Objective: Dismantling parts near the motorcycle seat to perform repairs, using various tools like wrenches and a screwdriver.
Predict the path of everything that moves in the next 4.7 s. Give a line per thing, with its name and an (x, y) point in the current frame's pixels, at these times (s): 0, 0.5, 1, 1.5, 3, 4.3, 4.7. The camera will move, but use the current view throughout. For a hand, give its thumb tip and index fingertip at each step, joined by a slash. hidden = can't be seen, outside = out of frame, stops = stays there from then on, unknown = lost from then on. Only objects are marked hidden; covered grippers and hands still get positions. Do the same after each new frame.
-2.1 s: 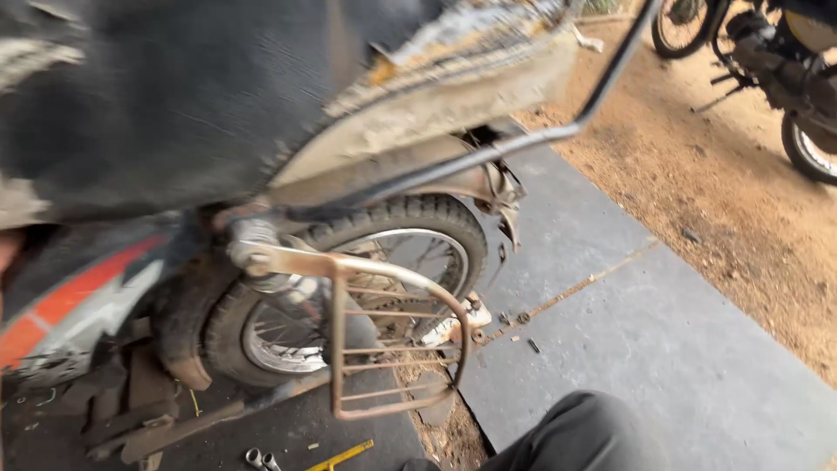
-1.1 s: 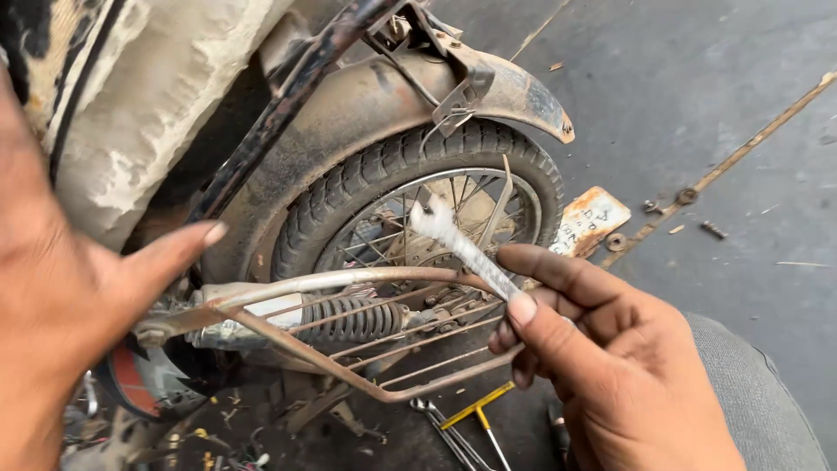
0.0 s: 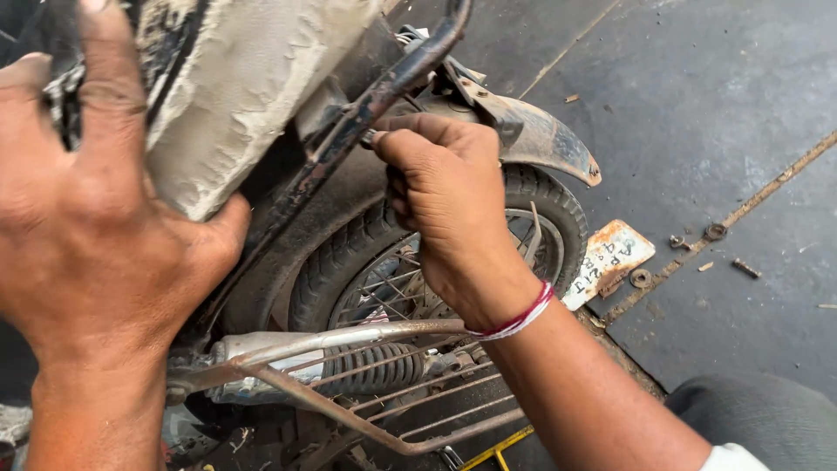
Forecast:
silver open-end wrench: (371, 139) (384, 122) (397, 117) (354, 166) (367, 131) (380, 130) (386, 129)
left hand: (218, 188)/(104, 47) (193, 190)/(75, 63) (214, 178)/(61, 2) (197, 178)/(73, 42) (194, 160)/(84, 26) (209, 133)/outside (199, 150)/(121, 6)
right hand: (381, 140)/(367, 141) (398, 110)/(390, 119) (408, 96)/(413, 107) (376, 167)/(354, 166) (379, 123)/(360, 126) (376, 123)/(403, 138) (381, 119)/(361, 120)

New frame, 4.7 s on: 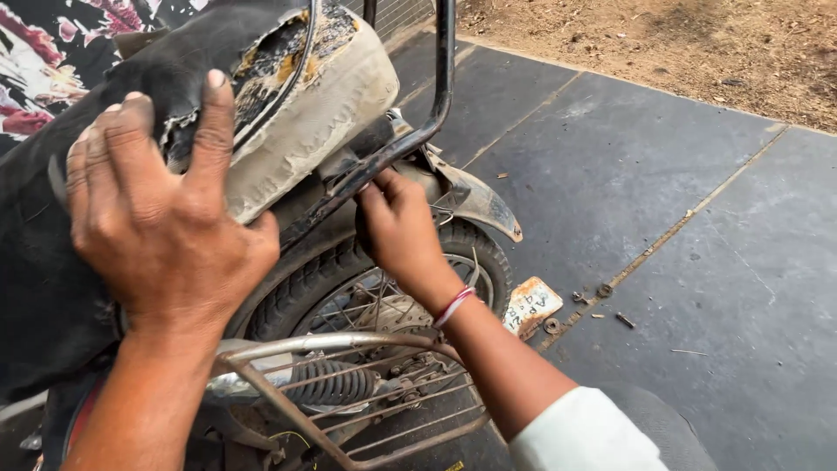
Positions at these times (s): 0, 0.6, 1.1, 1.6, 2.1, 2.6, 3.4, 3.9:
silver open-end wrench: (364, 190) (360, 212) (347, 221) (335, 231) (314, 235) hidden hidden hidden
left hand: (228, 190)/(218, 100) (219, 200)/(213, 114) (219, 205)/(225, 121) (239, 204)/(209, 110) (245, 204)/(226, 100) (231, 204)/(195, 104) (195, 194)/(178, 106) (192, 194)/(162, 111)
right hand: (361, 182)/(345, 181) (356, 188)/(355, 220) (340, 199)/(333, 199) (330, 247)/(315, 245) (295, 240)/(288, 233) (383, 195)/(384, 186) (330, 224)/(331, 207) (337, 195)/(336, 188)

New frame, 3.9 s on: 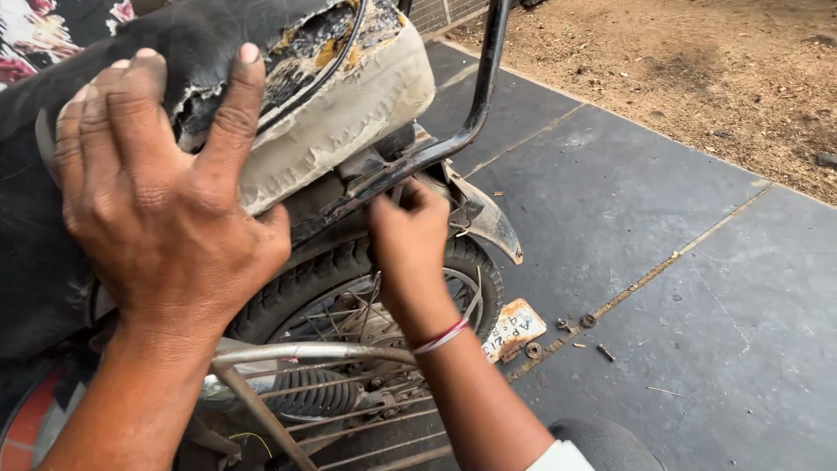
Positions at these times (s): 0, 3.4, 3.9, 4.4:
silver open-end wrench: hidden (342, 204) (378, 235) (425, 273)
right hand: (379, 198)/(380, 191) (371, 130)/(369, 142) (368, 157)/(372, 170) (390, 275)/(382, 276)

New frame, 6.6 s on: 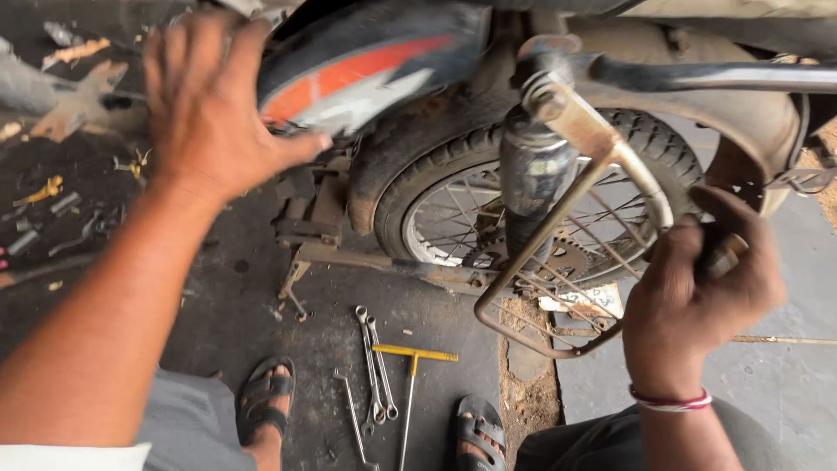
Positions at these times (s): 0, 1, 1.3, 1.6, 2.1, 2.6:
yellow T-handle socket wrench: (413, 365) hidden hidden hidden (366, 285) (268, 252)
left hand: (315, 133)/(259, 30) (350, 366)/(359, 352) (356, 320)/(349, 280) (336, 278)/(322, 234) (334, 340)/(347, 277) (272, 282)/(253, 274)

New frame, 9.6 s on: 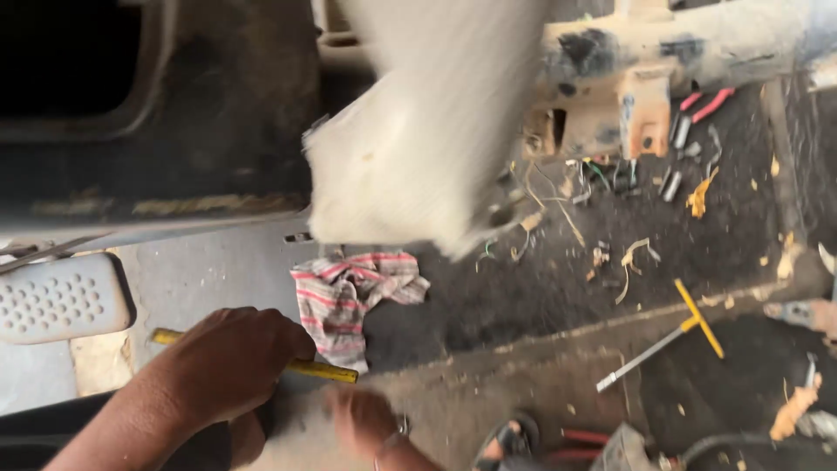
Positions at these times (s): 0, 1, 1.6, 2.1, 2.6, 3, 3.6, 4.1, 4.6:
silver open-end wrench: hidden (306, 336) (280, 424) (114, 321) (50, 303) outside outside outside outside
yellow T-handle socket wrench: (255, 357) (299, 410) outside (342, 359) (352, 322) (550, 352) outside hidden hidden
left hand: (264, 364)/(309, 354) (322, 369)/(314, 367) (254, 405)/(245, 382) (5, 244)/(44, 239) outside outside outside outside outside
right hand: (339, 404)/(332, 394) (307, 410)/(299, 383) outside/(288, 464) (359, 380)/(357, 328) (395, 342)/(375, 312) (564, 396)/(588, 321) outside unknown

